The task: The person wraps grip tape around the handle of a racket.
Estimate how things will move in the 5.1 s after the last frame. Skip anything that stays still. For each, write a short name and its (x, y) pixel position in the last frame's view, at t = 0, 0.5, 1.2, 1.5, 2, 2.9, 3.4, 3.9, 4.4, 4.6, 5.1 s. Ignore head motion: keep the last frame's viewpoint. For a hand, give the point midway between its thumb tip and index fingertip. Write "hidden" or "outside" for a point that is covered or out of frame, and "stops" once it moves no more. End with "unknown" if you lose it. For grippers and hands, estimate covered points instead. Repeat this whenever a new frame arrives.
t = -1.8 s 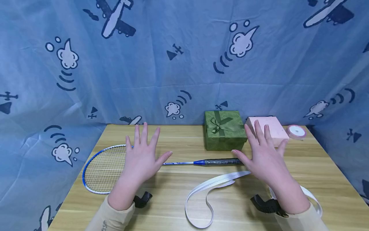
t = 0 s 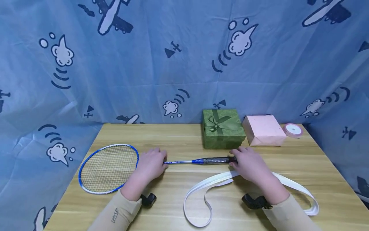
blue and white badminton racket: (165, 162) (164, 162) (158, 146) (158, 143) (153, 141) (142, 141) (135, 141) stops
white grip tape: (235, 173) (235, 173) (235, 173) (235, 173) (235, 173) (235, 173) (235, 173) (235, 173) (218, 175) (216, 175) (213, 175)
left hand: (172, 164) (172, 163) (182, 150) (182, 148) (176, 146) (193, 148) (188, 147) stops
right hand: (236, 159) (236, 162) (245, 152) (246, 148) (248, 145) (245, 144) (241, 142) (241, 173) (232, 181) (229, 181) (225, 172)

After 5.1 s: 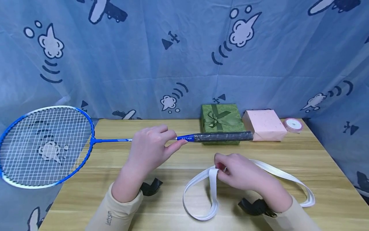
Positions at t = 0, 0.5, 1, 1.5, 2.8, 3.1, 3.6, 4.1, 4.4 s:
white grip tape: (213, 173) (214, 171) (211, 169) (220, 167) (208, 168) (203, 161) (200, 164) stops
left hand: (185, 144) (186, 143) (186, 142) (189, 137) (188, 138) (187, 139) (186, 142) (184, 142) (185, 146)
right hand: (225, 170) (219, 164) (218, 160) (233, 152) (220, 157) (212, 143) (208, 146) (209, 141) (208, 143)

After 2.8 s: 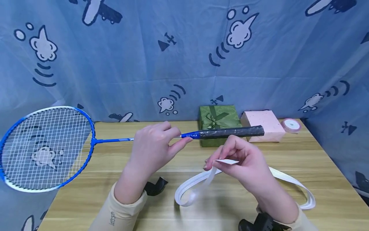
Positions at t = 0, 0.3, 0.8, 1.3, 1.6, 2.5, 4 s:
blue and white badminton racket: (131, 139) (131, 139) (130, 142) (129, 143) (132, 145) (132, 146) (129, 150)
white grip tape: (213, 171) (208, 165) (204, 168) (205, 168) (205, 168) (201, 166) (202, 165)
left hand: (189, 141) (189, 143) (188, 145) (186, 146) (187, 150) (193, 140) (199, 141)
right hand: (224, 161) (215, 146) (211, 149) (211, 145) (210, 146) (207, 145) (207, 145)

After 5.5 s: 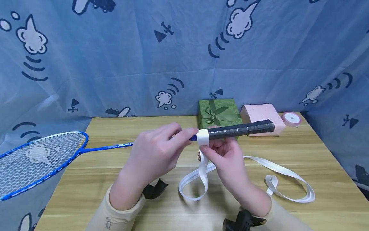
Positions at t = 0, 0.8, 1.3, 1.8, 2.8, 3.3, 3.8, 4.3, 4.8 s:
white grip tape: (204, 166) (205, 166) (211, 161) (210, 161) (203, 163) (203, 162) (204, 163) (201, 162) (206, 159)
left hand: (201, 138) (198, 140) (197, 134) (202, 138) (198, 141) (197, 139) (199, 142) (197, 145) (200, 138)
right hand: (209, 139) (209, 144) (213, 141) (211, 143) (205, 148) (205, 152) (205, 148) (204, 143) (210, 144)

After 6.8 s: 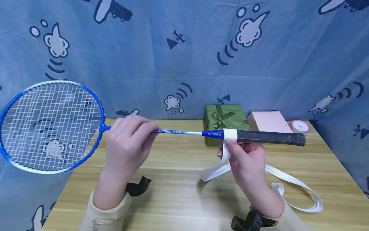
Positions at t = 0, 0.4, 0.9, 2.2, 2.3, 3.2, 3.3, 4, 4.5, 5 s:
white grip tape: (226, 153) (225, 149) (227, 136) (227, 133) (226, 133) (230, 134) (230, 134) (232, 132) (233, 130) (233, 129)
left hand: (164, 127) (158, 126) (157, 124) (161, 129) (160, 130) (162, 132) (162, 131) (164, 132) stops

